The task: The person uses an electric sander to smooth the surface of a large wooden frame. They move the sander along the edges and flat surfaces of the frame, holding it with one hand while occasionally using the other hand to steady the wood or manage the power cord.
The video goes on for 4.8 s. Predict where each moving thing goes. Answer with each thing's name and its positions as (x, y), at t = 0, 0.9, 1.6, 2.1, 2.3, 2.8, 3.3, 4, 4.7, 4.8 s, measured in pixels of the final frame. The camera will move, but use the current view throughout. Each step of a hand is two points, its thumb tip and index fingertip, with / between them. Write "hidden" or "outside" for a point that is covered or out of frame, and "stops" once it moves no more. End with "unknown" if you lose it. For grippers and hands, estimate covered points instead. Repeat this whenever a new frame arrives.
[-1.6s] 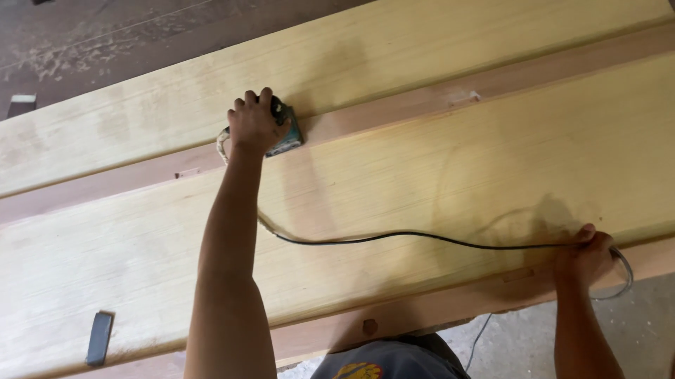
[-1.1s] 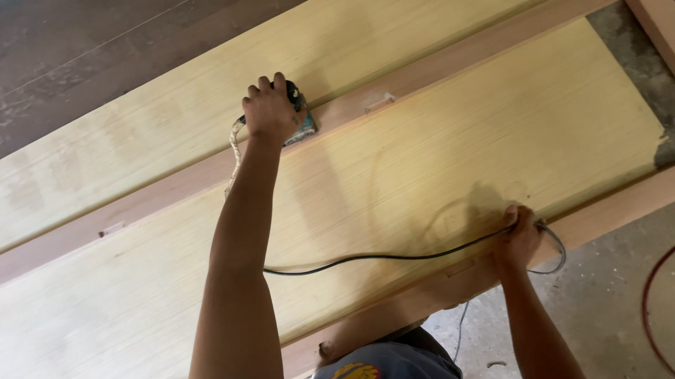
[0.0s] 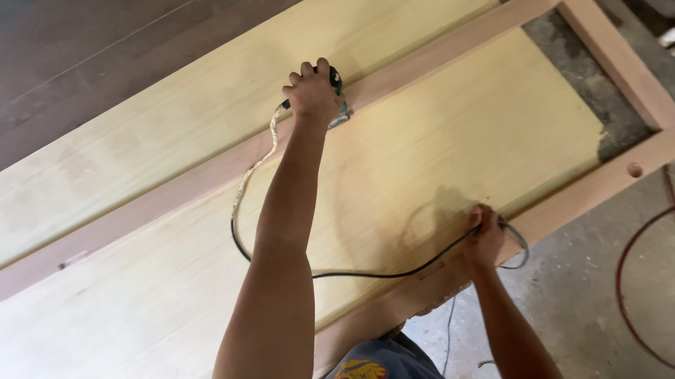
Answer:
teal electric palm sander: (331, 98) (90, 231) (111, 229) (243, 165) (292, 142) (344, 111) (244, 157) (66, 251) (193, 175) (228, 160)
black power cord with taped section: (327, 275) (320, 272) (312, 249) (309, 282) (308, 291) (321, 286) (300, 291) (304, 261) (313, 279) (325, 286)
left hand: (342, 98)/(321, 68) (94, 223)/(65, 207) (123, 224)/(89, 203) (252, 153)/(227, 135) (299, 139)/(280, 112) (353, 110)/(336, 83) (252, 154)/(229, 131) (69, 241)/(32, 231) (200, 168)/(173, 149) (236, 155)/(211, 133)
right hand: (479, 209)/(476, 208) (467, 217)/(474, 224) (463, 216)/(469, 223) (460, 226)/(459, 224) (461, 221)/(464, 220) (462, 229)/(463, 226) (466, 224)/(468, 224) (461, 220)/(470, 233) (464, 227)/(466, 225) (493, 218)/(489, 216)

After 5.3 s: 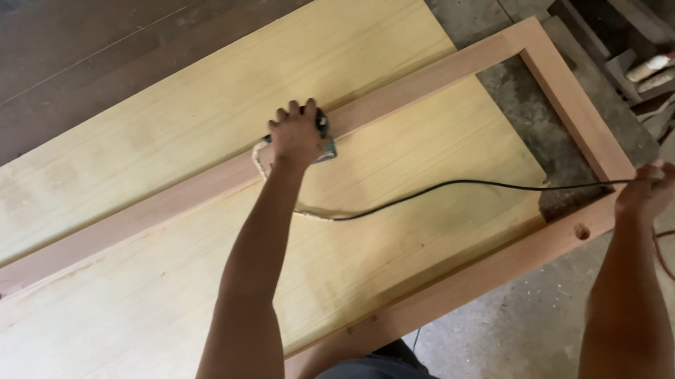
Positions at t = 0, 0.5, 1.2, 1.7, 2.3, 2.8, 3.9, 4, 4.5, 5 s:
teal electric palm sander: (317, 135) (225, 135) (154, 269) (144, 345) (132, 313) (131, 202) (371, 75) (371, 76) (253, 124) (135, 195)
large rectangular wooden frame: (153, 211) (106, 298) (76, 269) (56, 249) (71, 221) (92, 214) (111, 206) stops
black power cord with taped section: (422, 193) (360, 207) (361, 219) (362, 227) (306, 288) (310, 228) (276, 229) (275, 228) (298, 248) (295, 245)
left hand: (325, 137)/(310, 106) (233, 129)/(203, 106) (150, 272)/(103, 269) (145, 345)/(90, 355) (139, 307)/(97, 296) (134, 196)/(111, 180) (381, 78)/(368, 53) (380, 78)/(371, 52) (258, 119)/(241, 99) (142, 190)/(110, 173)
right hand: (656, 167)/(659, 161) (487, 78)/(506, 63) unknown

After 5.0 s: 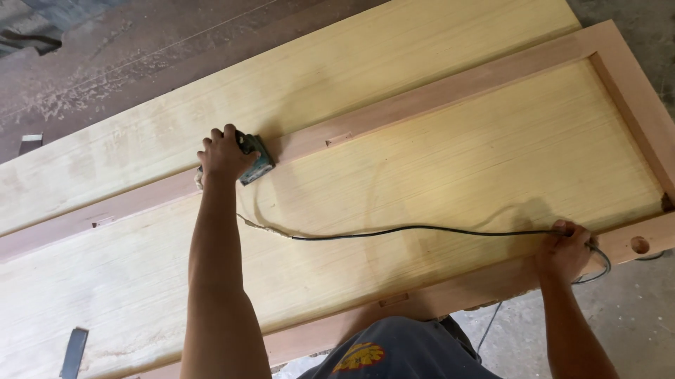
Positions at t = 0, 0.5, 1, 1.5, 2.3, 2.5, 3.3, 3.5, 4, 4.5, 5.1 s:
teal electric palm sander: (250, 158) (351, 123) (461, 83) (527, 58) (374, 116) (342, 127) (296, 130) (335, 112) (428, 73) (518, 44) (447, 71)
black power cord with taped section: (380, 233) (373, 247) (406, 227) (393, 205) (385, 242) (373, 248) (384, 236) (383, 241) (394, 231) (395, 196) (424, 225)
left hand: (257, 154)/(233, 135) (361, 121)/(344, 99) (467, 83)/(462, 56) (539, 61)/(533, 29) (380, 116)/(371, 95) (351, 125)/(336, 103) (303, 124)/(281, 103) (342, 105)/(324, 84) (439, 69)/(424, 45) (528, 44)/(523, 13) (454, 67)/(446, 44)
right hand: (565, 220)/(569, 229) (558, 222)/(563, 225) (547, 234)/(563, 224) (564, 226)/(570, 218) (559, 217)/(566, 222) (563, 223)/(568, 223) (561, 237)/(569, 223) (563, 235)/(570, 223) (559, 231)/(580, 212) (558, 227)/(570, 213) (561, 226)/(566, 215)

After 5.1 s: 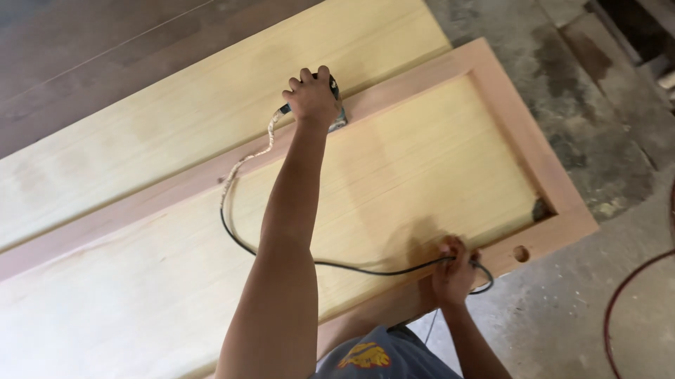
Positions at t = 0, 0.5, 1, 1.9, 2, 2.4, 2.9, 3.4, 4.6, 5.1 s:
teal electric palm sander: (328, 103) (184, 171) (171, 182) (359, 86) (381, 77) (398, 73) (288, 121) (168, 185) (366, 97) (404, 78)
black power cord with taped section: (322, 263) (273, 287) (265, 287) (340, 260) (288, 230) (303, 224) (295, 275) (280, 285) (339, 269) (303, 238)
left hand: (335, 99)/(321, 77) (188, 159)/(164, 145) (176, 173)/(153, 157) (368, 82)/(352, 57) (388, 73)/(373, 49) (406, 71)/(394, 45) (293, 115)/(276, 99) (174, 174)/(144, 163) (375, 90)/(360, 70) (411, 76)/(401, 50)
right hand: (446, 252)/(452, 240) (449, 251)/(457, 243) (449, 250)/(454, 242) (439, 260)/(453, 232) (440, 257)/(451, 232) (442, 255)/(451, 231) (438, 250)/(445, 241) (444, 236)/(452, 237) (433, 247)/(442, 236) (445, 251)/(449, 230)

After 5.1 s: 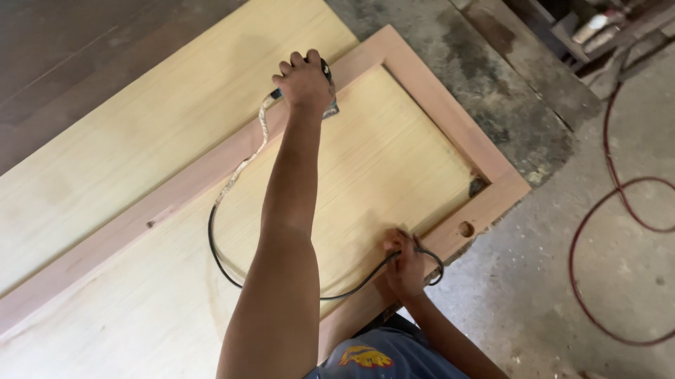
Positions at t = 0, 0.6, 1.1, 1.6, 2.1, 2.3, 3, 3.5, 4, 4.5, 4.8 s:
teal electric palm sander: (320, 89) (192, 181) (79, 274) (174, 187) (290, 109) (331, 89) (221, 160) (104, 257) (59, 293) (192, 180) (263, 120)
black power cord with taped section: (237, 284) (315, 302) (287, 330) (399, 233) stops
left hand: (327, 86)/(309, 62) (196, 172)/(169, 158) (74, 259)/(35, 258) (164, 158)/(133, 171) (277, 82)/(269, 94) (327, 84)/(314, 71) (95, 287)/(73, 284) (107, 294)/(68, 288) (95, 323)/(41, 332) (101, 294)/(66, 283) (101, 295)/(64, 285)
right hand: (395, 254)/(395, 233) (549, 297)/(551, 293) (528, 303)/(523, 302) unknown

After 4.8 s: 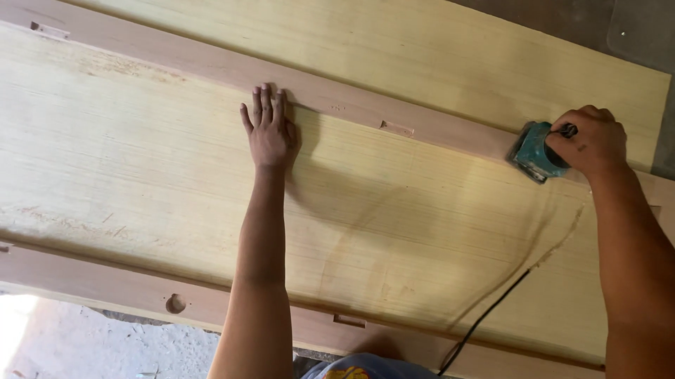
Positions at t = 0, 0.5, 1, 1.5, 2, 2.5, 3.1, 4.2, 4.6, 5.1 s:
teal electric palm sander: (542, 149) (405, 103) (282, 73) (399, 109) (554, 152) (613, 174) (448, 122) (584, 174) (654, 197) (518, 154)
left hand: (289, 124)/(279, 88) (294, 124)/(279, 89) (261, 130)/(230, 99) (274, 125)/(260, 91) (278, 126)/(268, 89) (278, 123)/(268, 88) (279, 127)/(266, 91) (353, 115)/(340, 93) (348, 117)/(337, 95) (351, 120)/(338, 97)
right hand: (548, 138)/(549, 130) (396, 89)/(401, 82) (247, 53)/(259, 45) (383, 94)/(389, 94) (553, 138)/(556, 131) (618, 160)/(625, 154) (433, 115)/(437, 109) (587, 155)/(591, 156) (662, 177)/(663, 177) (510, 148)/(511, 141)

